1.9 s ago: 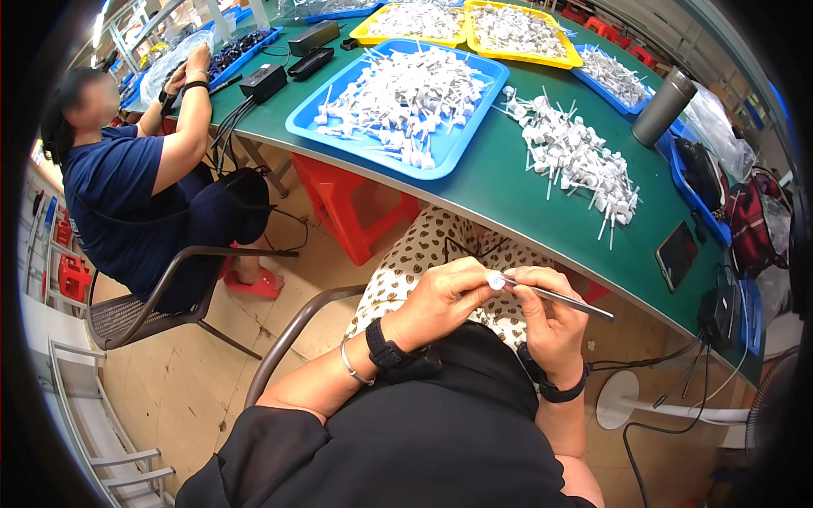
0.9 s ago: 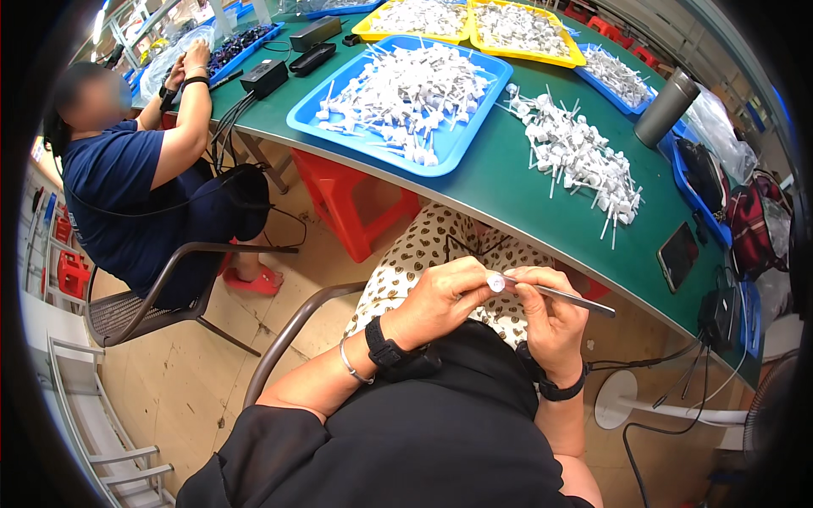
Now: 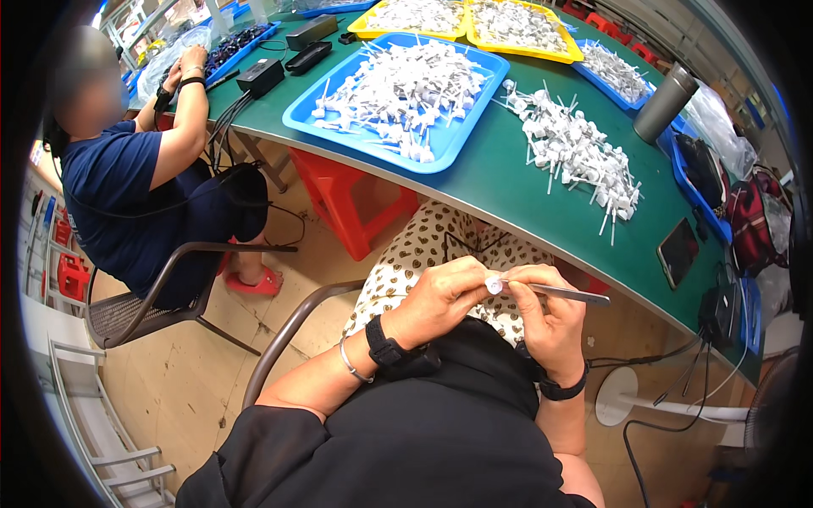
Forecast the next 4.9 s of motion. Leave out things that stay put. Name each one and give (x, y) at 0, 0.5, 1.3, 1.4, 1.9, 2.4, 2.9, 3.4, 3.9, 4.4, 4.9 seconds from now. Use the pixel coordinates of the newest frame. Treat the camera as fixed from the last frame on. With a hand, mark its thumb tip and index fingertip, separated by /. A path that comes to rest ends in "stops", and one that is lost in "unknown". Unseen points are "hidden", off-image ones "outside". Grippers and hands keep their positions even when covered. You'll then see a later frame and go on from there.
metal tweezers: (556, 291) (560, 292) (559, 289) (558, 289) (556, 291) (546, 293) (562, 280) (566, 279) (606, 276) (623, 278) (622, 279)
white plastic part with stem: (494, 284) (492, 279) (493, 281) (493, 282) (492, 281) (488, 284) (486, 274) (485, 265) hidden hidden hidden
left hand: (492, 290)/(501, 277) (492, 283)/(500, 276) (491, 289)/(500, 277) (492, 290)/(501, 277) (491, 290)/(501, 277) (488, 291)/(498, 281) (490, 279)/(506, 274) (487, 274)/(498, 266) (396, 88)/(389, 51) (528, 155)/(529, 151) (532, 199)/(530, 195)
right hand: (513, 283)/(514, 277) (516, 282)/(519, 272) (512, 283)/(514, 273) (512, 284)/(513, 275) (509, 281)/(510, 275) (506, 285)/(507, 278) (527, 275)/(526, 261) (535, 274)/(534, 260) (583, 267)/(579, 253) (602, 267)/(599, 252) (600, 268)/(596, 252)

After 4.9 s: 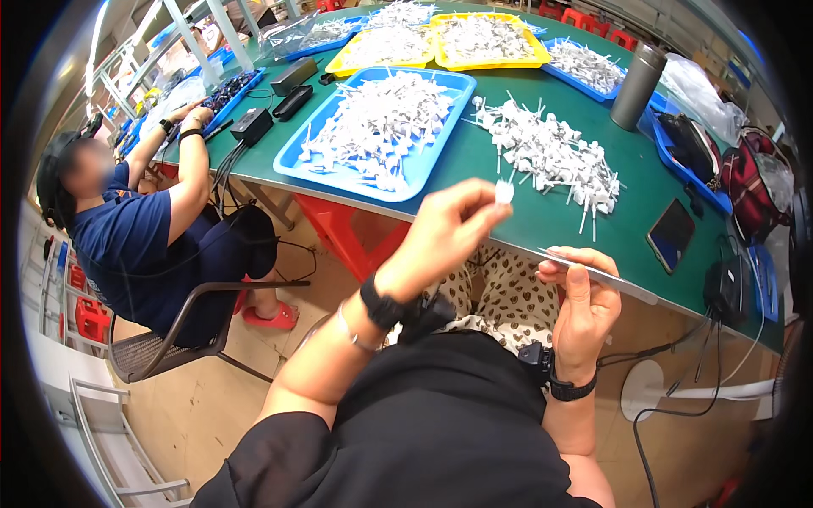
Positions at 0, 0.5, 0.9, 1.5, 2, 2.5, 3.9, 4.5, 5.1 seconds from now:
metal tweezers: (598, 274) (545, 292) stops
white plastic part with stem: (504, 192) (475, 280) (479, 286) (479, 289) (479, 292) (480, 298) (479, 292) stops
left hand: (503, 210)/(502, 207) (474, 290)/(480, 283) (477, 297)/(483, 285) stops
right hand: (573, 267)/(568, 252) (509, 287)/(508, 272) (501, 288)/(499, 278) (502, 285)/(499, 277) (504, 286)/(500, 279) (497, 295)/(495, 289) (499, 285)/(497, 280) (498, 290)/(494, 286) (496, 291)/(497, 281)

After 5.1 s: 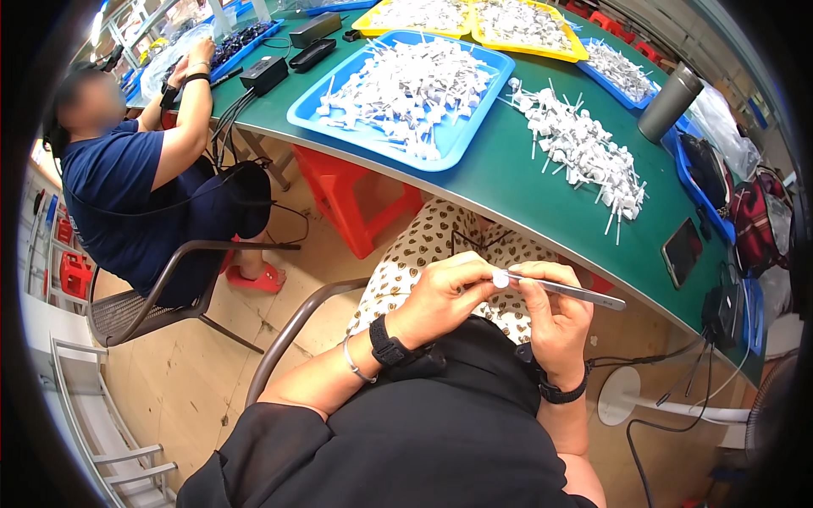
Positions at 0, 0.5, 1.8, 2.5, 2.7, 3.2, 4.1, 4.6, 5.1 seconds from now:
metal tweezers: (567, 290) (565, 283) (566, 282) (562, 285) (570, 283) (587, 282) (604, 288) (616, 271) (586, 266)
white plastic part with stem: (500, 278) (499, 279) (499, 281) (497, 281) (496, 275) (479, 237) hidden hidden hidden
white plastic part with stem: hidden hidden hidden hidden hidden hidden hidden (555, 152) (519, 261)
left hand: (495, 285)/(500, 276) (497, 286)/(501, 275) (494, 289)/(503, 278) (495, 285)/(502, 278) (495, 282)/(504, 277) (478, 245)/(488, 237) (533, 138)/(535, 136) (553, 152)/(545, 144) (510, 269)/(513, 257)
right hand: (521, 281)/(523, 270) (521, 276)/(520, 271) (522, 276)/(519, 273) (519, 280)/(517, 274) (531, 276)/(531, 265) (556, 271)/(554, 258) (571, 274)/(570, 260) (604, 263)/(594, 247) (574, 261)/(563, 248)

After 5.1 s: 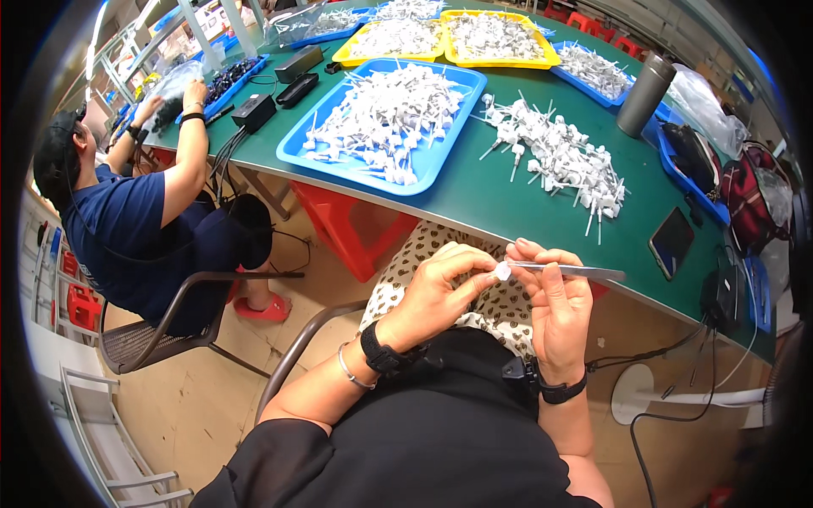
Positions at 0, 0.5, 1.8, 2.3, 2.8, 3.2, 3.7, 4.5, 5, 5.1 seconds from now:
metal tweezers: (565, 269) (554, 282) (553, 288) (551, 291) (552, 289) (552, 285) (550, 291) stops
white plastic part with stem: (502, 271) (494, 278) (487, 282) stops
left hand: (494, 280)/(496, 268) (487, 292)/(493, 284) (482, 295)/(489, 283) stops
right hand: (552, 265)/(540, 254) (521, 276)/(519, 261) (514, 282)/(510, 274) (511, 283)/(508, 275) (513, 281)/(509, 274) (515, 279)/(511, 273) (506, 287)/(505, 282) stops

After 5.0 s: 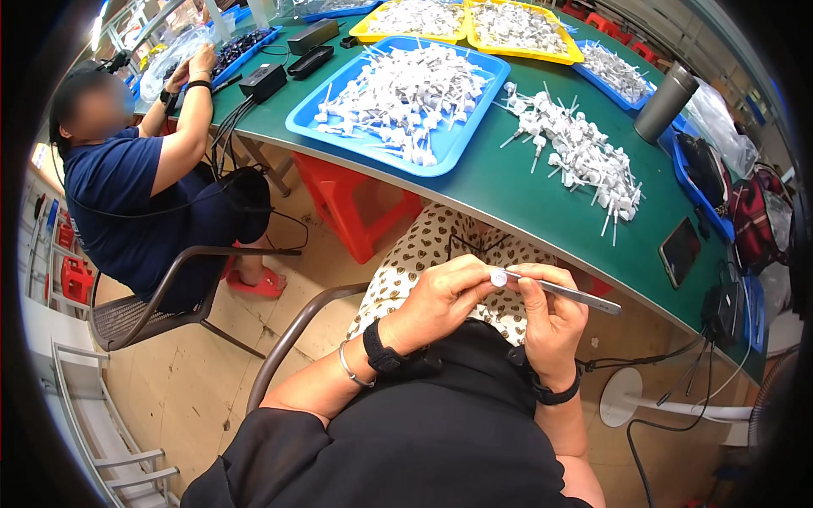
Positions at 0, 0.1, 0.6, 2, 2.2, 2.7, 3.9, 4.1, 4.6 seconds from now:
metal tweezers: (564, 292) (564, 291) (566, 289) (558, 292) (558, 289) (564, 286) (587, 277) (588, 275) (615, 272)
white plastic part with stem: (498, 277) (498, 277) (500, 279) (492, 278) (492, 278) (493, 277) (485, 270) (480, 256) hidden
left hand: (493, 289)/(500, 275) (493, 288)/(501, 276) (496, 290)/(504, 279) (489, 288)/(496, 274) (487, 288)/(495, 274) (488, 285)/(498, 274) (485, 278)/(498, 269) (476, 261)/(488, 252) (446, 106)/(446, 80)
right hand: (519, 279)/(520, 272) (519, 279)/(520, 272) (523, 279)/(523, 273) (513, 282)/(515, 272) (515, 280)/(516, 270) (526, 276)/(522, 268) (558, 271)/(554, 258) (562, 268)/(557, 257) (595, 263)/(587, 254)

